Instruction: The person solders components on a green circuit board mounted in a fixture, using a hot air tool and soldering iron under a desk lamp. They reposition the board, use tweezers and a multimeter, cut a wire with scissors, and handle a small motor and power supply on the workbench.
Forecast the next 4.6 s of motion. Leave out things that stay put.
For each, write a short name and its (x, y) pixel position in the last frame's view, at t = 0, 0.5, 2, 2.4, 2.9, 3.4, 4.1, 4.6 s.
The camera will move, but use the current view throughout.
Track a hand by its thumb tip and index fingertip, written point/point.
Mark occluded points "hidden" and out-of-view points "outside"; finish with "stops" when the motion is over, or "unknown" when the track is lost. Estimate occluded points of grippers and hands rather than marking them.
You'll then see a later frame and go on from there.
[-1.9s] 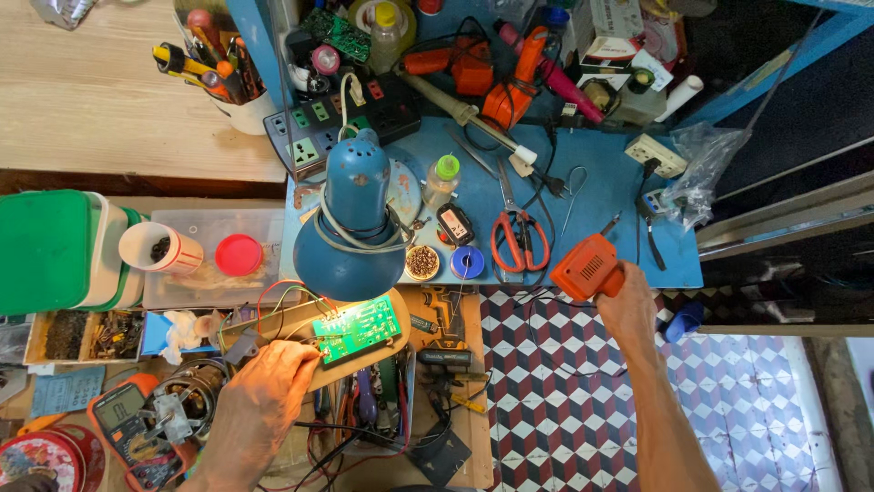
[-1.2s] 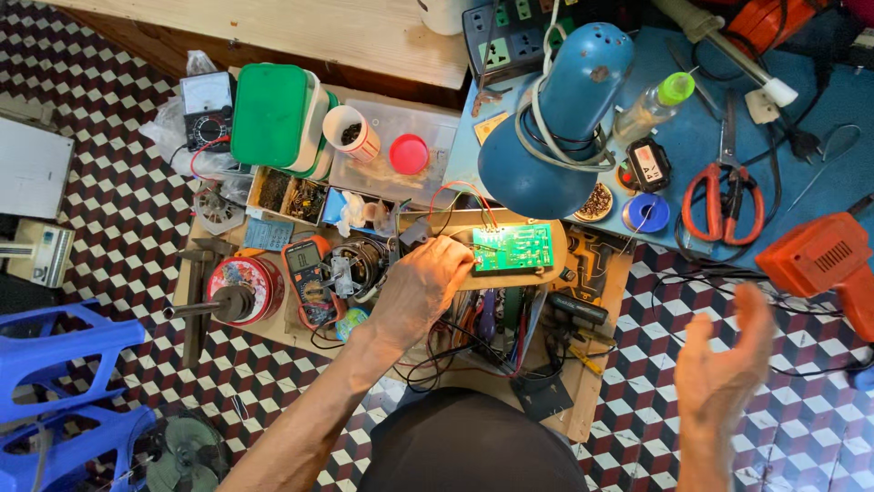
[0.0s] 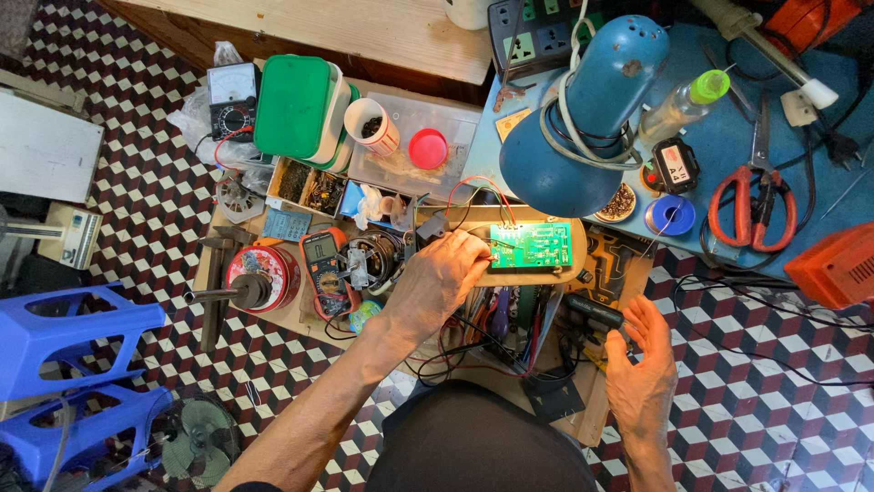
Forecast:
thin red and white wire leads: (492, 250) (486, 257) (442, 212) (452, 207) (454, 222) (478, 232) (487, 229) (496, 230)
left hand: (488, 267)/(482, 257) (485, 265)/(479, 254) (450, 212)/(440, 184) (465, 198)/(467, 187) (475, 211)/(479, 201) (487, 216)/(492, 206) (499, 226)/(500, 216) (499, 228)/(496, 214)
right hand: (615, 332)/(639, 297) (614, 334)/(640, 298) (555, 275)/(559, 250) (482, 221)/(488, 182) (486, 209)/(495, 200) (545, 238)/(552, 229) (512, 223)/(519, 210) (533, 221)/(531, 224)

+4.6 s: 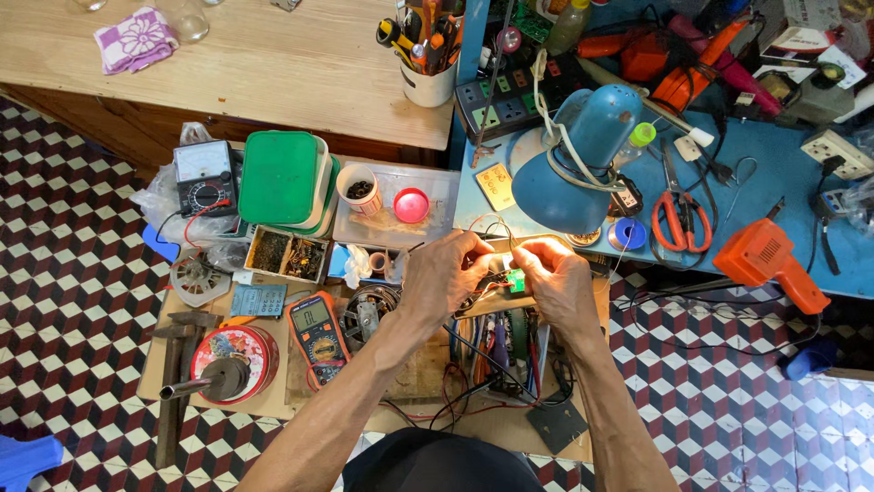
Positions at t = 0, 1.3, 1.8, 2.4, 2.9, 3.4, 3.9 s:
thin red and white wire leads: (497, 260) (500, 262) (495, 262) (481, 263) (479, 281) stops
left hand: (490, 262)/(484, 251) (495, 264)/(490, 257) (489, 262)/(484, 257) (471, 250)/(471, 246) (424, 234)/(433, 228) (404, 360)/(405, 377) (394, 390)/(381, 374)
right hand: (517, 253)/(512, 256) (515, 260)/(515, 253) (557, 265)/(553, 261) (523, 267)/(512, 264) (600, 298)/(588, 318) (566, 367)/(573, 346) (464, 369)/(459, 347)

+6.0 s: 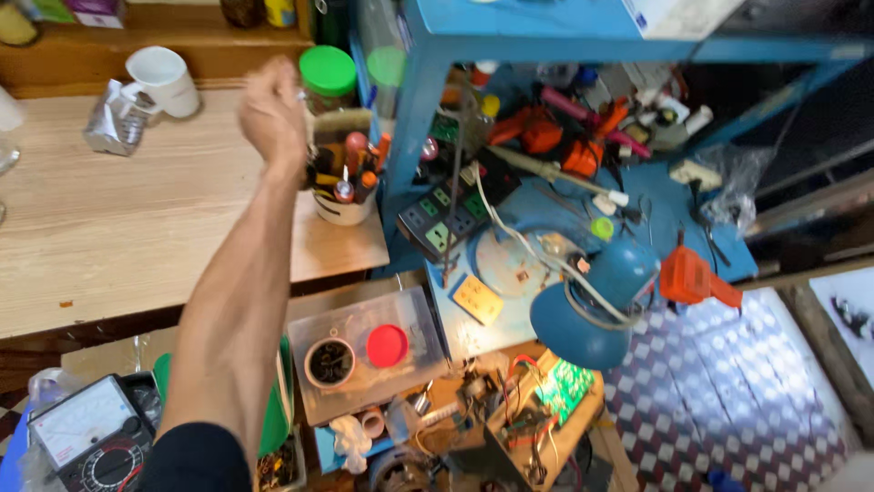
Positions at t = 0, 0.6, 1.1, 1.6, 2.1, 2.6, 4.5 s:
red-handled scissors: (633, 266) (633, 266) (633, 266) (613, 251) (707, 479) outside (704, 491)
long black heat-shrink tube: hidden outside outside outside (620, 388) (633, 374) hidden
left hand: (285, 52)/(283, 59) (381, 427)/(391, 395) (553, 482)/(556, 461) (565, 463)/(556, 436) (563, 398)/(556, 386) (539, 407)/(536, 397) (558, 411)/(567, 394)
right hand: (424, 488)/(427, 458) outside (611, 316)/(607, 308) (586, 249)/(596, 258) (637, 474)/(624, 461) (590, 489)/outside (612, 457)/(612, 466)

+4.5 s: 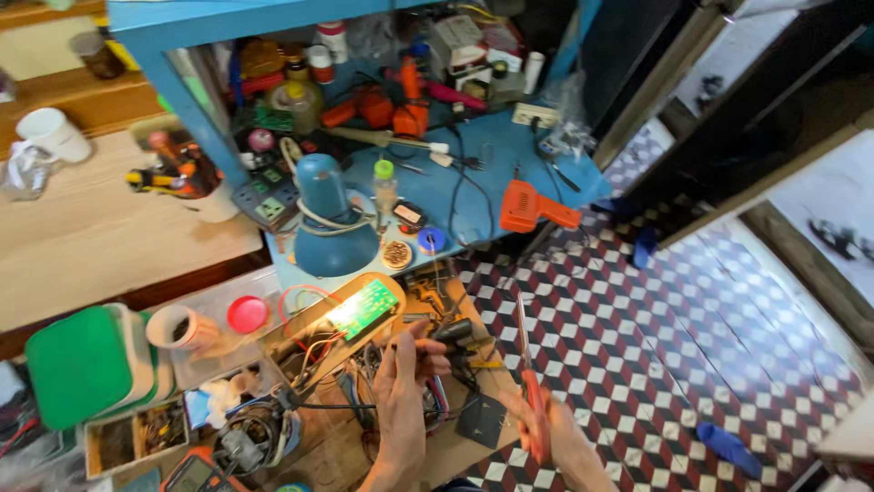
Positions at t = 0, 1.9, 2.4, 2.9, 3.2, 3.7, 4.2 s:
red-handled scissors: (531, 390) (456, 194) stops
long black heat-shrink tube: hidden (185, 130) (149, 146) hidden hidden hidden hidden
short black heat-shrink piece: hidden hidden hidden hidden hidden (365, 367) (382, 360)
left hand: (398, 340)/(424, 329) (162, 115)/(187, 110) (124, 142)/(140, 119) (145, 141)/(173, 139) (141, 188)/(175, 214) (338, 368)/(358, 357) (366, 363)/(384, 357)

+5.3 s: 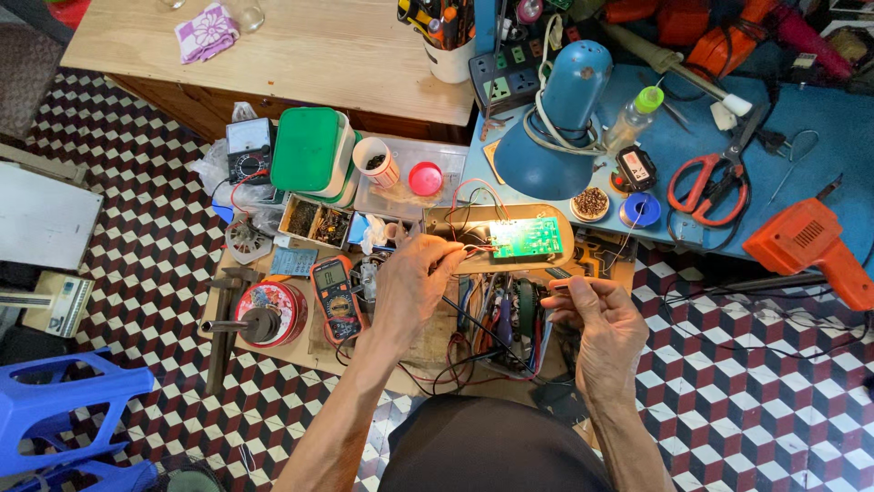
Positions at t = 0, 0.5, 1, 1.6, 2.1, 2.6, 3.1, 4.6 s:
short black heat-shrink piece: (560, 287) (552, 275) (534, 277) (519, 273) (536, 277) (531, 228) (528, 228) (500, 232)
thin red and white wire leads: (472, 250) (451, 245) (465, 239) (479, 245) (482, 248) (485, 238) (499, 236) (490, 239)
left hand: (457, 253)/(456, 243) (435, 219)/(433, 208) (459, 219)/(454, 201) (466, 254)/(468, 242) (468, 246)/(466, 246) (476, 245)/(474, 239) (496, 245)/(495, 236) (487, 240)/(487, 230)
right hand: (580, 284)/(574, 283) (571, 280)/(564, 271) (550, 282)/(544, 271) (534, 282)/(527, 269) (553, 283)/(545, 272) (548, 229)/(540, 223) (549, 226)/(539, 217) (512, 232)/(508, 225)

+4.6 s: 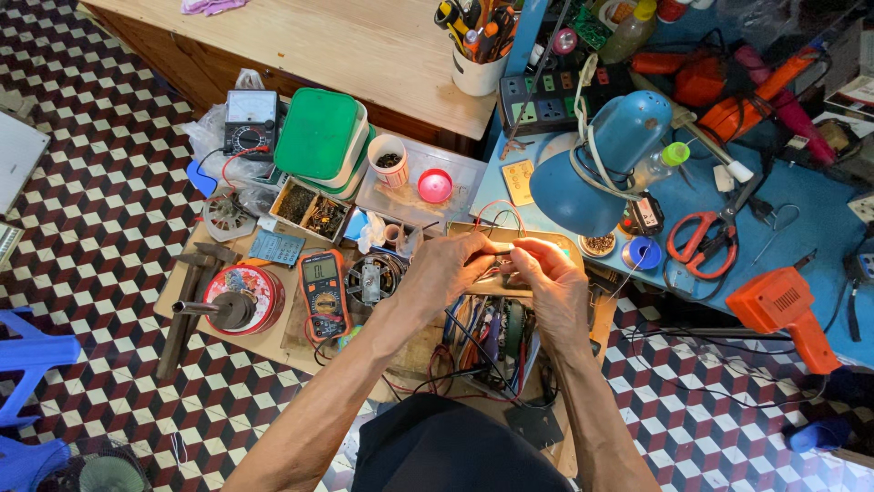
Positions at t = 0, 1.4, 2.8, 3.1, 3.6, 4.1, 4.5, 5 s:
thin red and white wire leads: (497, 260) (478, 238) (478, 244) (478, 247) (482, 248) (488, 249) stops
left hand: (491, 259)/(491, 249) (465, 247)/(465, 235) (469, 247)/(475, 245) (473, 240)/(476, 246) (477, 241)/(478, 247) (480, 245)/(481, 248) (488, 255)/(481, 250) (489, 257)/(492, 242)
right hand: (516, 255)/(511, 247) (498, 244)/(492, 237) (483, 254)/(482, 243) (484, 255)/(484, 245) (483, 256)/(487, 243) (485, 256)/(489, 244) (505, 252)/(496, 254) (504, 256)/(495, 264)

